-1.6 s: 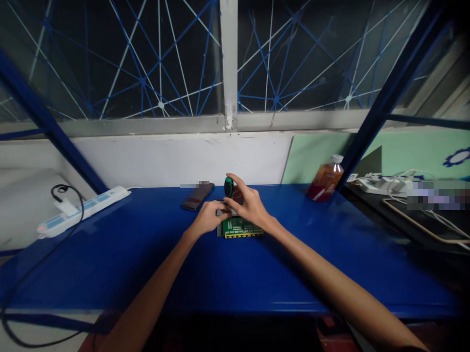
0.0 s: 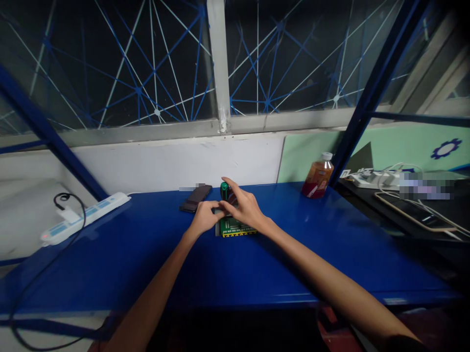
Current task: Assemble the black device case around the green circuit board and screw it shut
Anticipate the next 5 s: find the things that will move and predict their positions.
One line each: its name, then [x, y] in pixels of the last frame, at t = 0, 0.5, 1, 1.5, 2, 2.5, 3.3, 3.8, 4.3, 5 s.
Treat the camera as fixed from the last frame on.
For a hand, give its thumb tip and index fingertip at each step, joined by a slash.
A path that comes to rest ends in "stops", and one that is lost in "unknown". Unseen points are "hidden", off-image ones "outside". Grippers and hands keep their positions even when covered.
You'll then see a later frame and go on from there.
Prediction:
right hand: [225, 202]/[223, 179] [224, 204]/[224, 181] [223, 203]/[227, 186] [221, 204]/[226, 188] [225, 201]/[227, 187] [226, 204]/[224, 188] [224, 204]/[223, 191] [226, 203]/[222, 190] [220, 203]/[231, 205] [226, 206]/[223, 192]

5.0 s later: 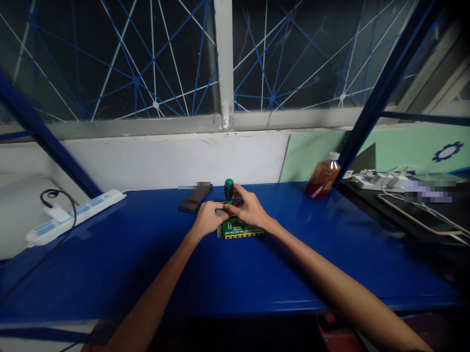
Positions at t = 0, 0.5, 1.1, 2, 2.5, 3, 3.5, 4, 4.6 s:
green and black screwdriver: [229, 194] [230, 193] [228, 195] [225, 194] [227, 196] [226, 196] [228, 196] [239, 182] [271, 198]
left hand: [230, 213]/[231, 214] [229, 214]/[232, 215] [230, 211]/[232, 212] [228, 212]/[230, 215] [228, 213]/[230, 214] [228, 211]/[227, 220] [226, 213]/[224, 222] [229, 211]/[230, 205] [222, 214]/[224, 215]
right hand: [229, 206]/[226, 190] [230, 202]/[228, 186] [226, 204]/[227, 189] [230, 206]/[226, 187] [225, 207]/[227, 195] [227, 206]/[226, 198] [223, 206]/[233, 203] [235, 190]/[239, 189] [271, 203]/[275, 201]

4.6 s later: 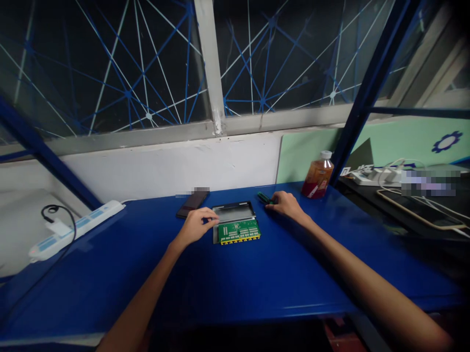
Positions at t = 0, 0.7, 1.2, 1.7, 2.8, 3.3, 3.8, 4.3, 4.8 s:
black base plate with green circuit board: [237, 231] [237, 231] [238, 230] [238, 229] [233, 208] [232, 211] stops
left hand: [218, 219]/[220, 220] [217, 221]/[221, 223] [217, 222]/[221, 222] [217, 220]/[220, 220] [213, 213]/[214, 219] [216, 219]/[214, 227] [220, 223]/[214, 232] stops
right hand: [268, 205]/[272, 203] [265, 206]/[260, 192] [255, 216]/[251, 216] [257, 215]/[256, 219] [253, 209]/[258, 214] [249, 210]/[257, 215] [250, 212]/[250, 210] stops

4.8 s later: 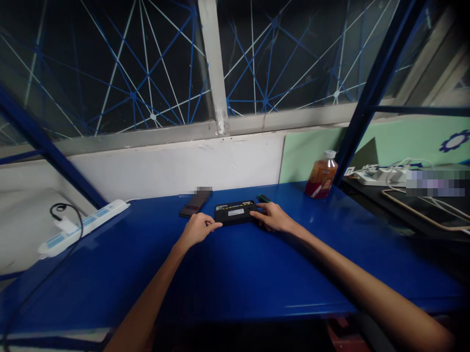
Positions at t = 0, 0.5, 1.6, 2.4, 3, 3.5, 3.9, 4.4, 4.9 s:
left hand: [222, 223]/[214, 232] [221, 225]/[215, 231] [220, 220]/[213, 227] [219, 220]/[214, 228] [220, 221]/[214, 230] [221, 221]/[215, 230] [221, 220]/[215, 229] [221, 218]/[215, 228] [219, 214]/[214, 226]

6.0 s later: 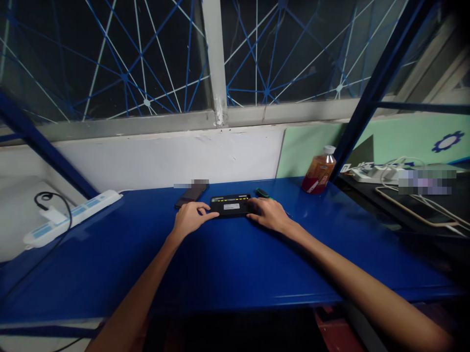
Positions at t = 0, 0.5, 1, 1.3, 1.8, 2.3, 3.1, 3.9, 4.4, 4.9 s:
black base plate with green circuit board: [231, 207] [235, 207] [232, 212] [228, 214] [227, 214] [229, 216] [229, 215] [230, 213] [230, 214] [230, 219]
black device case shell: [231, 200] [235, 201] [233, 205] [228, 207] [227, 208] [229, 210] [229, 210] [230, 209] [230, 210] [230, 214]
left hand: [216, 214]/[210, 211] [233, 220]/[232, 197] [233, 223]/[230, 204] [219, 226]/[218, 199] [217, 225]/[216, 207] [218, 226]/[217, 210] [220, 225]/[220, 207] [222, 223]/[223, 207] [226, 226]/[226, 207] [226, 232]/[224, 212]
right hand: [250, 215]/[248, 202] [260, 200]/[258, 183] [254, 205]/[254, 196] [245, 226]/[247, 204] [245, 226]/[244, 204] [246, 227]/[246, 206] [246, 225]/[246, 204] [247, 223]/[247, 204] [246, 227]/[248, 207] [248, 233]/[249, 211]

